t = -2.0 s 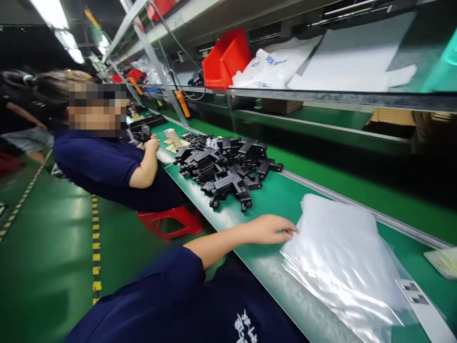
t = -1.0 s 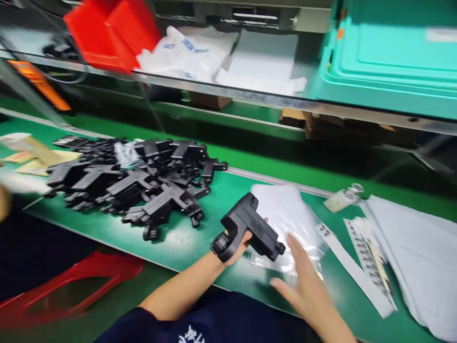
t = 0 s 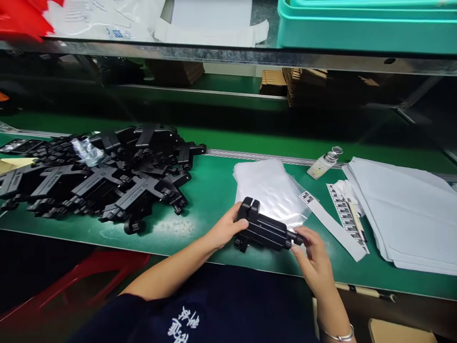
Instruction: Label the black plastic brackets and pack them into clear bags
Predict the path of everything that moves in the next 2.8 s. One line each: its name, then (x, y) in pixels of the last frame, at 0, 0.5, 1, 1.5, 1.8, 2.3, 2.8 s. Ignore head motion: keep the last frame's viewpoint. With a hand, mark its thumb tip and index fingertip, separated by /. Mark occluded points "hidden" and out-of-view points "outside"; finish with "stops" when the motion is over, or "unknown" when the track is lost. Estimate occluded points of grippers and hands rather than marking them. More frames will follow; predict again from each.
black plastic bracket: (262, 229) (269, 237) (261, 233) (242, 231) (246, 227) (247, 227) (254, 222)
left hand: (250, 221)/(253, 209) (245, 240)/(254, 234) (243, 246)/(244, 218) (229, 215)/(237, 206) (232, 224)/(235, 206) (235, 217)/(236, 205) (235, 200)/(244, 203)
right hand: (292, 248)/(295, 230) (281, 242)/(285, 226) (274, 248)/(278, 230) (277, 246)/(277, 226) (281, 229)/(274, 235) (282, 231)/(277, 226) (278, 231)/(277, 226)

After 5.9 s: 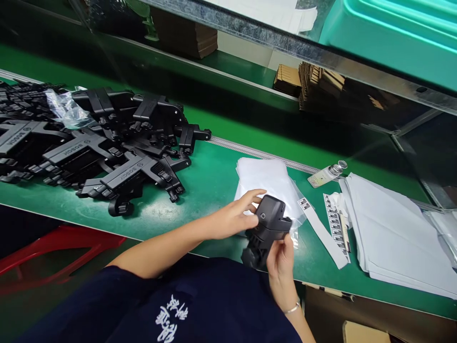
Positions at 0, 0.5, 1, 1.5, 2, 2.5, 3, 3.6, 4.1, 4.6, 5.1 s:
black plastic bracket: (267, 229) (263, 230) (260, 228) (249, 209) (250, 203) (250, 203) (250, 203) (246, 211) (241, 209) stops
white label backing strip: (323, 232) (323, 232) (323, 232) (317, 227) (300, 241) (292, 263) (310, 251) (309, 240) stops
small printed label sticker: (306, 206) (306, 206) (306, 206) (304, 206) (299, 211) (296, 236) hidden hidden (249, 214) stops
left hand: (261, 222)/(268, 195) (245, 217)/(250, 200) (248, 201)/(257, 210) (250, 188)/(250, 186) (279, 219)/(283, 205) (306, 243)/(303, 239) (272, 201)/(280, 187) (237, 203)/(239, 193) (236, 203)/(240, 193) (236, 203)/(240, 193) (239, 219)/(247, 214)
right hand: (289, 234)/(285, 220) (289, 243)/(285, 227) (272, 244)/(280, 232) (317, 216)/(320, 211) (300, 226)/(294, 226) (312, 252)/(310, 251) (315, 228)/(332, 218) (256, 209)/(256, 215) stops

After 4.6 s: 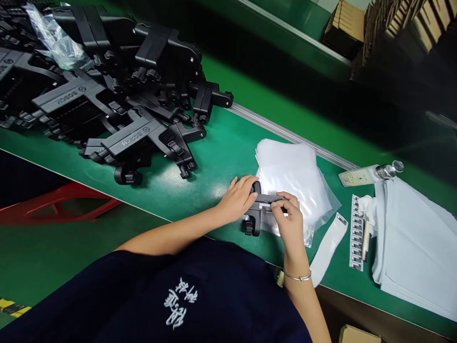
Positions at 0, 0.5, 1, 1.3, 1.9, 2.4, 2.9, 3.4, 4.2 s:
black plastic bracket: (261, 203) (262, 203) (267, 205) (266, 205) (348, 266) (378, 278) (369, 269) (339, 252) (299, 236)
clear plastic bag: hidden hidden hidden hidden (291, 196) (285, 200) (254, 192) (251, 187) (236, 178)
left hand: (254, 192)/(259, 181) (255, 212)/(264, 206) (263, 220)/(273, 213) (252, 211)/(258, 209) (300, 212)/(299, 210) (289, 202)/(280, 204) (237, 224)/(234, 214) (238, 202)/(233, 201) (219, 205)/(232, 200)
right hand: (274, 203)/(272, 211) (274, 204)/(272, 210) (275, 212)/(275, 195) (276, 212)/(276, 195) (319, 260)/(340, 259) (342, 280)/(352, 270) (349, 273)/(329, 251) (328, 263)/(314, 244) (301, 252)/(307, 240)

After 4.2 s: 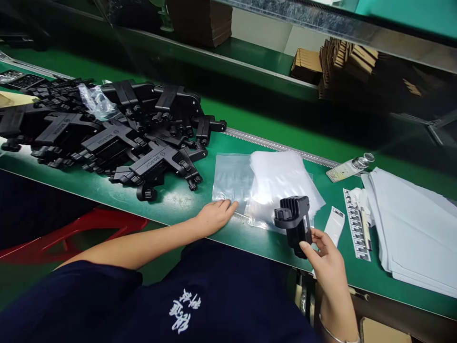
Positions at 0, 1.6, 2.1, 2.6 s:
black plastic bracket: (295, 223) (255, 219) (255, 224) (256, 231)
clear plastic bag: (236, 186) (229, 179) (266, 222) (269, 246)
left hand: (224, 210)/(235, 206) (238, 214)/(238, 216) (302, 265)/(304, 267) (261, 231)/(275, 220)
right hand: (301, 240)/(306, 231) (265, 233)/(269, 221) unknown

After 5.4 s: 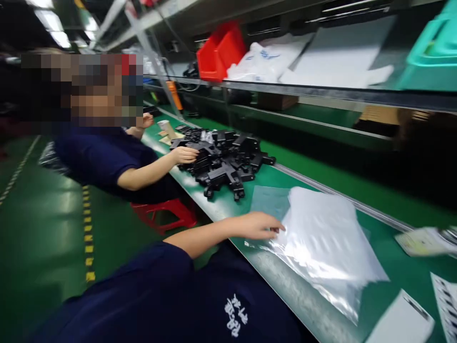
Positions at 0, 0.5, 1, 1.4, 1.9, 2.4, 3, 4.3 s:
black plastic bracket: hidden (189, 149) (258, 197) (290, 238) (292, 246) (296, 253) (289, 248) (294, 243)
left hand: (273, 233)/(281, 228) (206, 151)/(203, 147) (273, 212)/(285, 211) (275, 224)/(287, 231) (282, 253)/(285, 232) (277, 256)/(290, 236) (275, 251)/(282, 232) (281, 234)/(282, 221)

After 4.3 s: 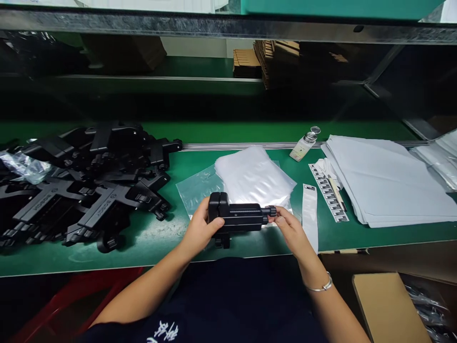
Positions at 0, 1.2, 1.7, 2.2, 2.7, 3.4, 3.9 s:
black plastic bracket: (239, 216) (232, 206) (244, 224) (240, 216) (226, 214) (208, 204) (211, 202)
white label backing strip: (310, 217) (310, 217) (310, 217) (310, 217) (310, 217) (309, 222) (285, 221)
left hand: (224, 219)/(222, 201) (211, 185)/(225, 189) (236, 201)/(242, 189) (221, 233)/(223, 193) (212, 200)/(224, 206) (196, 185)/(199, 183) (263, 208)/(262, 198)
right hand: (271, 215)/(265, 214) (259, 213)/(264, 192) (263, 206)/(254, 208) (268, 231)/(269, 200) (247, 211)/(250, 211) (312, 192)/(319, 191) (285, 207)/(287, 209)

